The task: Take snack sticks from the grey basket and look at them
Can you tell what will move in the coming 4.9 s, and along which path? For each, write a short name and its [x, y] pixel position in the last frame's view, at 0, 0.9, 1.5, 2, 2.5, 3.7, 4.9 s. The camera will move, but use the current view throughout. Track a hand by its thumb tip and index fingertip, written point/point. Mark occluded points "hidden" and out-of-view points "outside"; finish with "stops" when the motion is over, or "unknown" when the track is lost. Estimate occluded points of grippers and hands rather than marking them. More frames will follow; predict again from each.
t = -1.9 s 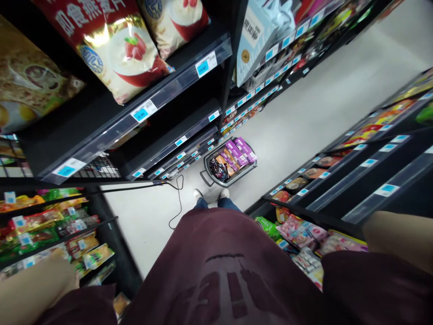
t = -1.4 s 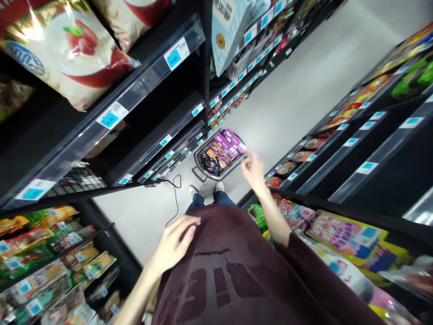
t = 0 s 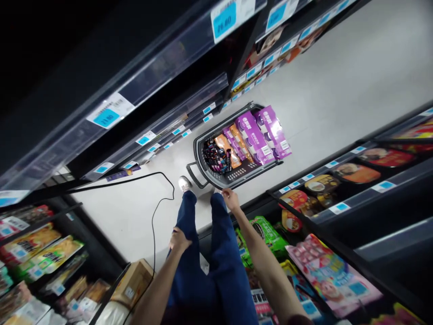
black and purple snack stick: hidden [217, 168] [218, 179] [202, 260] hidden hidden hidden
left hand: [189, 241]/[175, 226] [188, 237]/[174, 222] [190, 242]/[176, 227] [225, 283]/[222, 266] unknown
right hand: [224, 194]/[221, 192] [216, 174]/[213, 173] [220, 187]/[221, 187] [226, 301]/[217, 270] unknown

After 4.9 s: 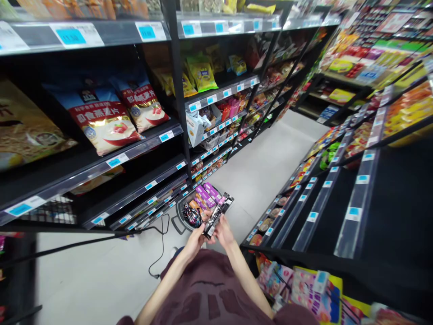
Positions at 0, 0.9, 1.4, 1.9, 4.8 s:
black and purple snack stick: [218, 215] [231, 225] [232, 226] hidden hidden
left hand: [206, 224]/[214, 235] [210, 234]/[211, 240] [208, 234]/[209, 238] [203, 240]/[204, 239] [185, 218]/[179, 213]
right hand: [220, 215]/[209, 215] [226, 219]/[231, 228] [226, 221]/[229, 224] unknown

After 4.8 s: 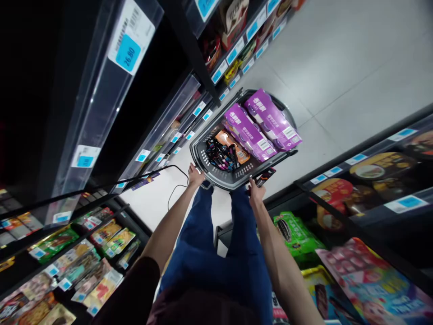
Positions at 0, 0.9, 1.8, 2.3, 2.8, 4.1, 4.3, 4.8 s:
grey shopping basket: [240, 142] [259, 122] [279, 107] [264, 123] [270, 122] stops
black and purple snack stick: hidden [291, 153] hidden hidden [223, 169] [234, 150] stops
left hand: [203, 172]/[192, 163] [215, 159]/[211, 151] [234, 133]/[235, 132] [237, 133]/[236, 134] [231, 150]/[232, 150] [231, 160]/[230, 153] [229, 158]/[230, 151] [231, 156]/[229, 157]

